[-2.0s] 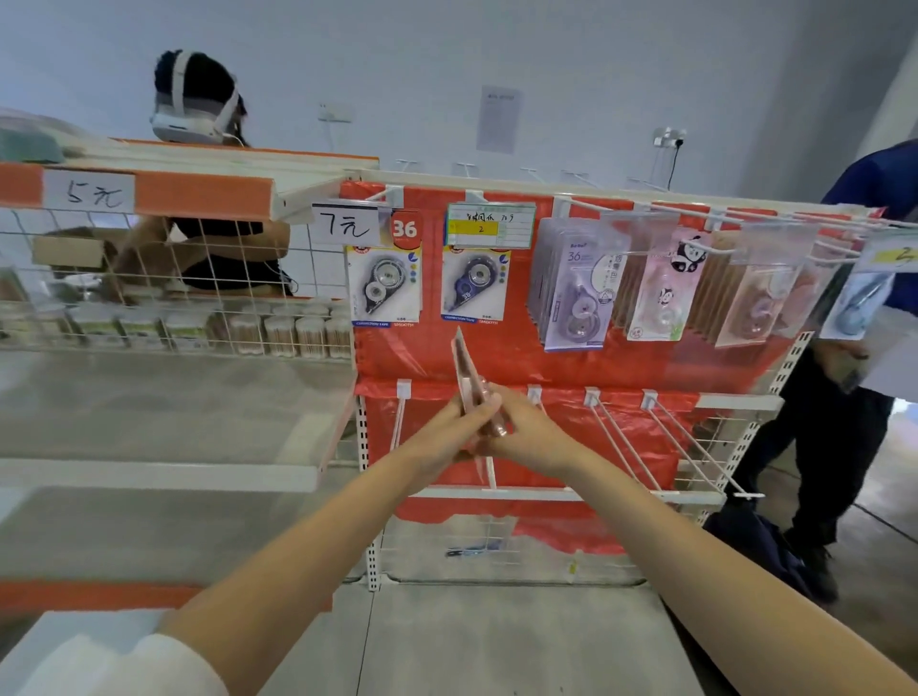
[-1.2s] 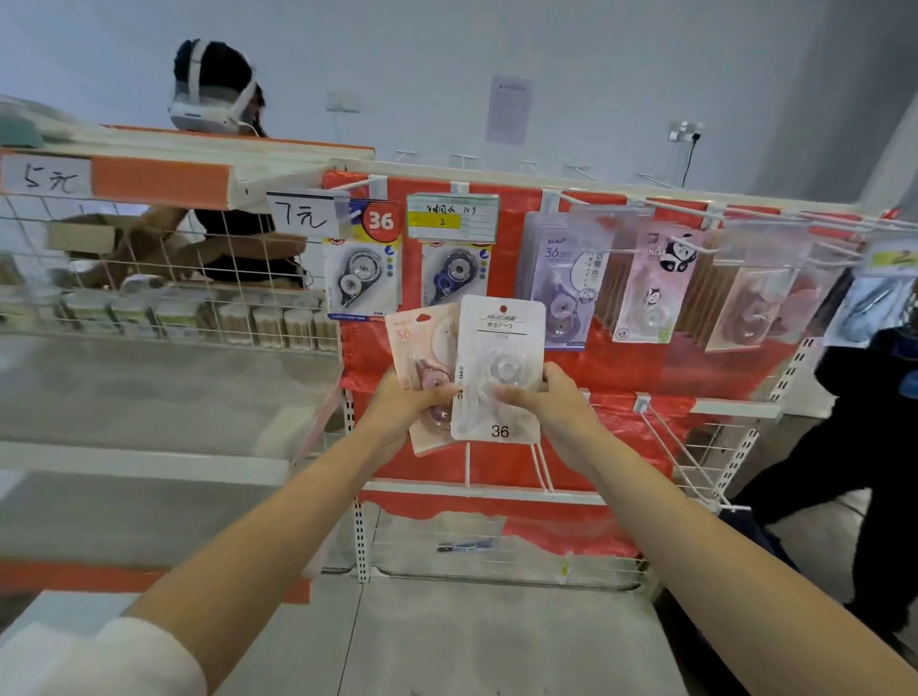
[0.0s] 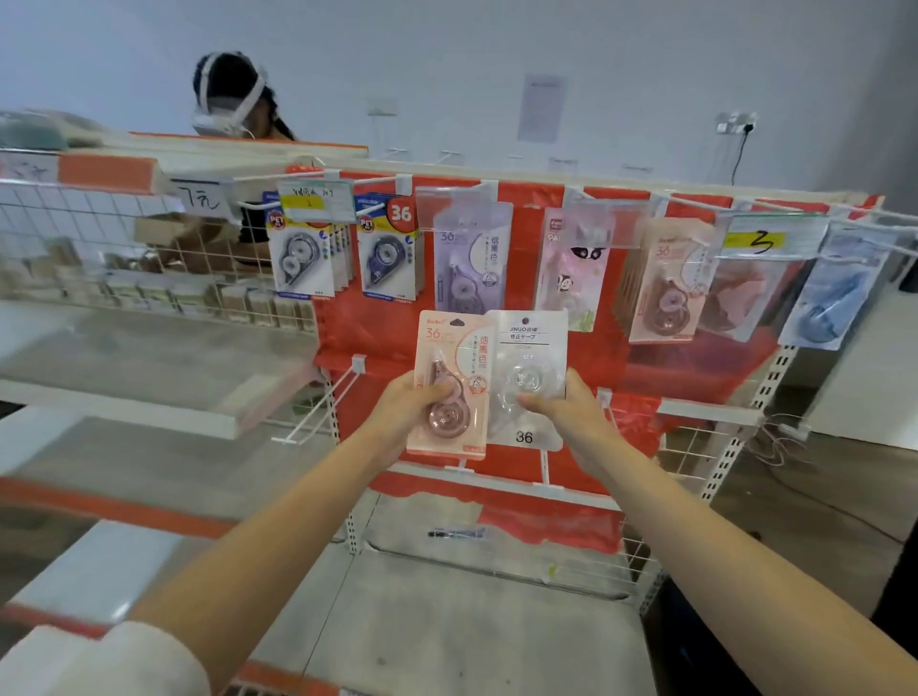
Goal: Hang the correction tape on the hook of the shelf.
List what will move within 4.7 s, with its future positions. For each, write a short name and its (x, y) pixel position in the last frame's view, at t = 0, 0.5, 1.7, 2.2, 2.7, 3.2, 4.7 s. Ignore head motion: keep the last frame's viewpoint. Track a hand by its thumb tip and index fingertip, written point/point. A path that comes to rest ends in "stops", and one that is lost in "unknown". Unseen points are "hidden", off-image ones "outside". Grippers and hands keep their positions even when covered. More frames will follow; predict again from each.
white correction tape pack: (528, 379) (399, 451) (313, 476) (335, 434) (347, 423) stops
pink correction tape pack: (452, 383) (326, 468) (231, 463) (234, 437) (276, 407) (379, 378) (722, 308)
left hand: (453, 386)/(459, 377) (332, 469)/(335, 463) (232, 464)/(244, 458) (235, 436)/(247, 433) (277, 412)/(285, 405) (382, 382)/(383, 371) (660, 401)/(658, 393)
right hand: (514, 394)/(531, 376) (393, 471)/(403, 449) (306, 488)/(327, 476) (332, 445)/(355, 438) (369, 414)/(369, 392) (425, 386)/(422, 366) (713, 332)/(736, 296)

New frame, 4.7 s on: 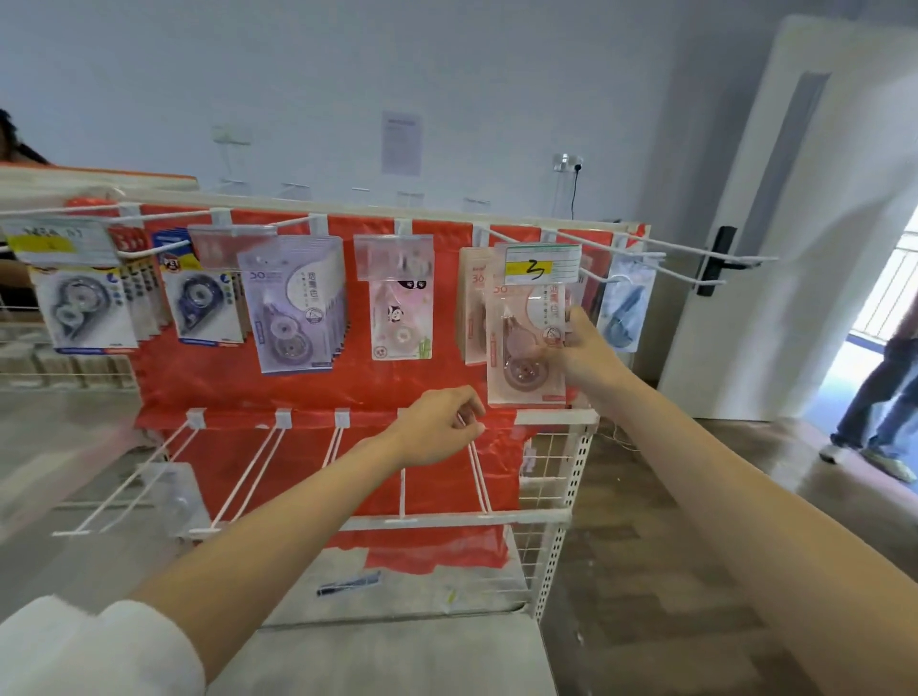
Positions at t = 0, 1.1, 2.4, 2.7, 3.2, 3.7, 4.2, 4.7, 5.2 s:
pink correction tape pack: (525, 327) (492, 309) hidden hidden hidden hidden hidden hidden (491, 310)
pink correction tape pack: hidden hidden outside outside outside outside outside outside (549, 643)
pink correction tape pack: hidden hidden outside outside outside outside outside outside (527, 596)
left hand: (483, 420)/(483, 412) (464, 427)/(469, 423) outside outside outside outside outside outside (561, 618)/(566, 619)
right hand: (519, 350)/(535, 316) (492, 326)/(520, 308) outside outside outside outside outside outside (584, 600)/(625, 605)

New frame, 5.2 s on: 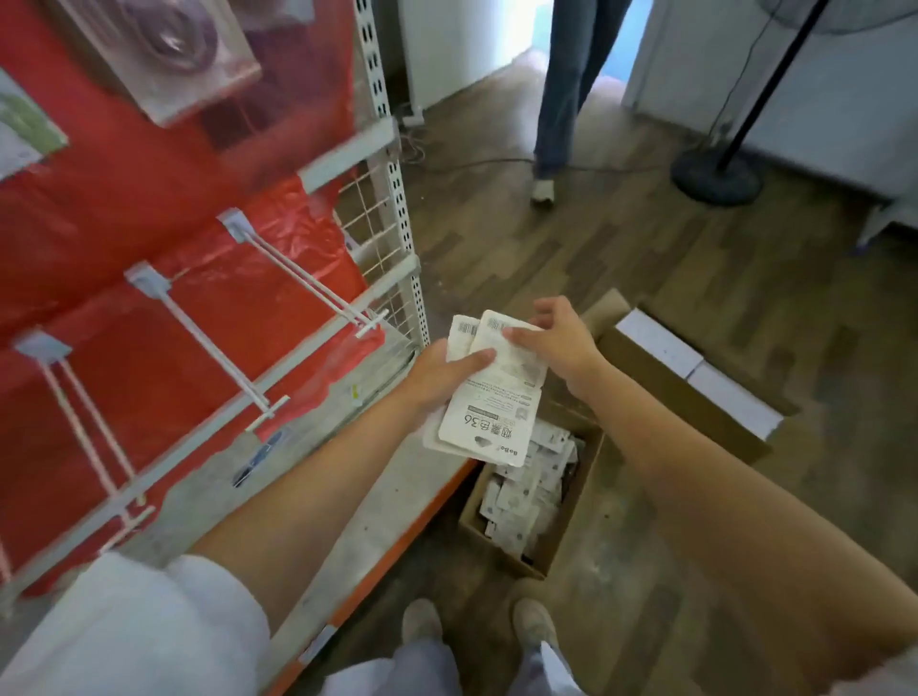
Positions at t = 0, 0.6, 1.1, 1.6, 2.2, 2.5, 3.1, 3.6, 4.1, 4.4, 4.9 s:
pink correction tape pack: (495, 387) (396, 330) (168, 468) (50, 582) outside outside (35, 593) (17, 398) outside (81, 243) (42, 199)
pink correction tape pack: (453, 366) (317, 331) outside outside hidden hidden hidden hidden hidden hidden hidden
left hand: (493, 360)/(497, 358) (362, 296)/(360, 282) outside/(57, 463) outside outside outside outside outside outside (83, 304)/(33, 274) (40, 244)/(37, 254)
right hand: (502, 329)/(531, 306) (383, 315)/(371, 306) (140, 467)/(103, 468) outside outside outside (26, 601)/(10, 567) (15, 318)/(49, 278) (64, 297)/(119, 298) (127, 311)/(120, 184) (240, 233)/(244, 170)

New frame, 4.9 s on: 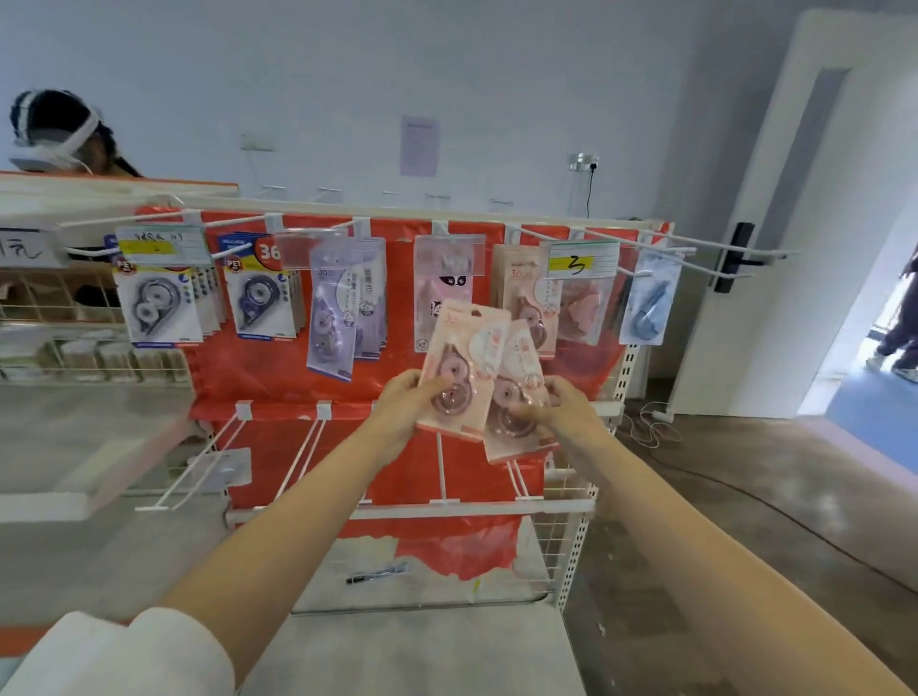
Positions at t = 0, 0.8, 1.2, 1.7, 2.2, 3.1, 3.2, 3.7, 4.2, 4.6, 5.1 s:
pink correction tape pack: (462, 369) (469, 358) (461, 348) (457, 337) (474, 341) (524, 346) (535, 340) (559, 332) (530, 316) (531, 305) (532, 308)
pink correction tape pack: (516, 397) (588, 330) (543, 305) (502, 277) (527, 276) (527, 276) (527, 276) (527, 276) hidden hidden hidden
left hand: (451, 379)/(448, 381) (462, 364)/(456, 365) (457, 354)/(447, 355) (453, 343)/(444, 340) (468, 352)/(466, 345) (501, 386)/(493, 396) (502, 404)/(498, 410) (498, 408)/(499, 406) (487, 395)/(489, 393) (492, 399)/(494, 396) (540, 441)/(540, 439)
right hand: (506, 408)/(522, 389) (545, 341)/(567, 328) (545, 347)/(561, 336) (515, 326)/(528, 322) (526, 360)/(550, 338) (514, 361)/(524, 352) (529, 347)/(545, 332) (556, 343)/(567, 337) (521, 333)/(536, 351) (522, 324)/(538, 336) (570, 381)/(585, 367)

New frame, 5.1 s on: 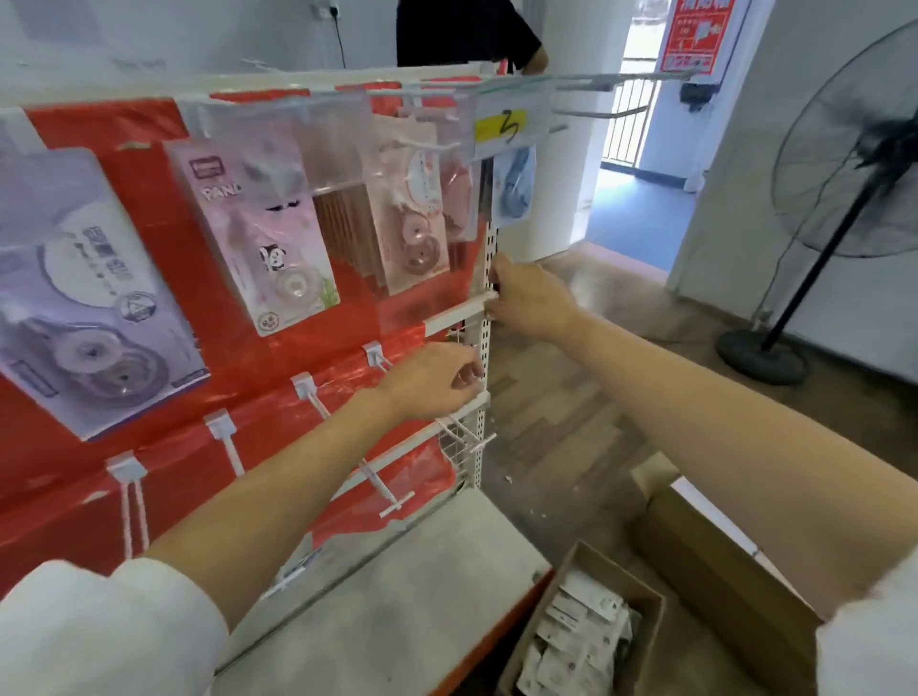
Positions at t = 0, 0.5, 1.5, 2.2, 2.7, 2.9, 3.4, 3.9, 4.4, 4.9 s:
white correction tape pack: hidden hidden (602, 631) (569, 659) (559, 673) (563, 669) (569, 629) (516, 632) (512, 639) (559, 605)
white correction tape pack: hidden hidden outside outside outside outside (563, 678) (547, 682) (547, 683) (584, 654)
left hand: (479, 380)/(475, 376) (595, 463)/(585, 458) (587, 646)/(584, 636) (566, 682)/(549, 665) (554, 684)/(549, 675) (556, 684)/(553, 676) (558, 640)/(557, 632) (507, 644)/(506, 634) (502, 654)/(502, 643) (544, 618)/(546, 606)
right hand: (484, 295)/(492, 271) (616, 418)/(612, 393) (619, 685)/(625, 666) outside/(590, 685) outside outside (575, 681)/(584, 676) outside outside (606, 646)/(599, 649)

